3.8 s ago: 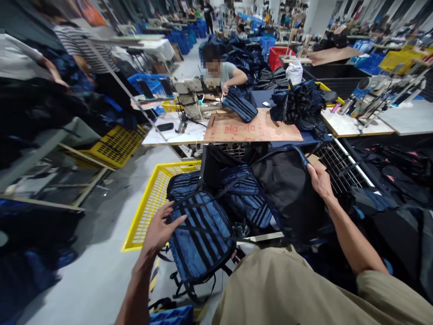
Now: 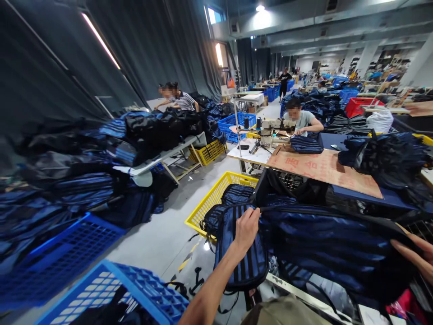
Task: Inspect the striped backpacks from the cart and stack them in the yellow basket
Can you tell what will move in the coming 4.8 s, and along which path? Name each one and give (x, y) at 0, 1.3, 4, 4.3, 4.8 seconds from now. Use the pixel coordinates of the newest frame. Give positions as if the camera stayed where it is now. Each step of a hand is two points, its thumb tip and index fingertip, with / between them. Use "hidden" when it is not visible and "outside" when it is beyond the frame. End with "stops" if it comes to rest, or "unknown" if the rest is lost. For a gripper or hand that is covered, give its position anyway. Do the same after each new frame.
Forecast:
blue striped backpack: (332, 253) (316, 242) (238, 238) stops
left hand: (258, 213)/(261, 214) (259, 226)/(256, 223) (251, 239)/(248, 229) (279, 236)/(275, 234) (294, 202)/(288, 208)

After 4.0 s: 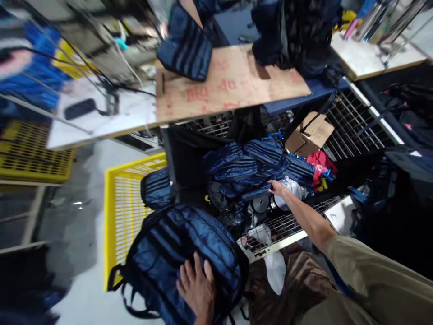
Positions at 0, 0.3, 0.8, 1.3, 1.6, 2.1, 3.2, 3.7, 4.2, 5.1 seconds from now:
blue striped backpack: hidden hidden (247, 298) outside (278, 272) (265, 309) (297, 299) (321, 277) (323, 208) hidden
left hand: (205, 263)/(194, 253) (236, 263)/(231, 248) (216, 266)/(215, 262) outside/(320, 300) (353, 312)/(347, 305) (208, 274)/(215, 269) outside/(299, 295) outside outside unknown

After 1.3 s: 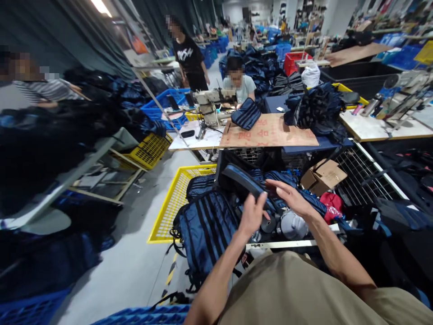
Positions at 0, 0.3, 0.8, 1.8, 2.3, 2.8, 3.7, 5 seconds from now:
blue striped backpack: (245, 188) (258, 199) (250, 215) (264, 223) (276, 216) (293, 200) (287, 212) (268, 209)
left hand: (268, 195)/(265, 196) (284, 229)/(284, 228) (234, 198)/(235, 203) (264, 206)/(264, 213) (263, 223)/(263, 233) (210, 212)/(207, 207) (296, 249)/(278, 246) (244, 213)/(253, 202)
right hand: (273, 191)/(264, 183) (264, 196)/(262, 196) (270, 226)/(261, 219) (285, 233)/(281, 219) (289, 205)/(290, 200) (303, 190)/(304, 190) (295, 191)/(284, 174) (282, 200)/(280, 189)

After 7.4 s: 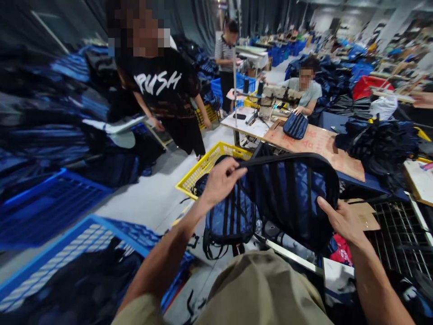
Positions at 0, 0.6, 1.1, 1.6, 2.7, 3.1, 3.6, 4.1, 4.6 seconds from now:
blue striped backpack: (291, 199) (234, 203) (233, 215) (237, 227) (226, 157) (227, 163) stops
left hand: (245, 172)/(239, 176) (219, 192)/(216, 182) (214, 215)/(207, 206) (216, 209)/(215, 212) (222, 165)/(219, 163) (236, 187)/(235, 181) (238, 189)/(233, 189) (237, 189)/(233, 188) (251, 190)/(247, 180)
right hand: (318, 200)/(324, 213) (257, 185)/(260, 186) (255, 209)/(262, 208) (245, 210)/(248, 211) (237, 146)/(239, 145) (263, 212)/(263, 216) (279, 208)/(283, 203) (276, 197)/(277, 198) unknown

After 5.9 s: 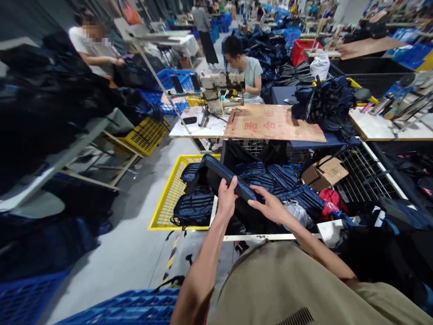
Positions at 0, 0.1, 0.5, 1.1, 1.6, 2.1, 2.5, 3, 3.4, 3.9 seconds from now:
blue striped backpack: (229, 185) (226, 188) (240, 207) (244, 213) (247, 211) (288, 206) (252, 194) (265, 217) (254, 229) (258, 205)
left hand: (237, 177)/(235, 178) (234, 179)/(231, 180) (238, 195)/(237, 195) (221, 191)/(219, 194) (258, 205)/(253, 204) (185, 225)/(177, 215) (246, 193)/(243, 193) (273, 243)/(268, 223) (225, 226)/(231, 218) (237, 222)/(237, 215)
right hand: (251, 201)/(249, 188) (246, 204)/(246, 193) (243, 204)/(252, 209) (246, 219)/(255, 224) (256, 205)/(251, 195) (304, 172)/(301, 173) (250, 223)/(248, 212) (271, 209)/(265, 203) (273, 246)/(276, 240) (279, 192)/(276, 194)

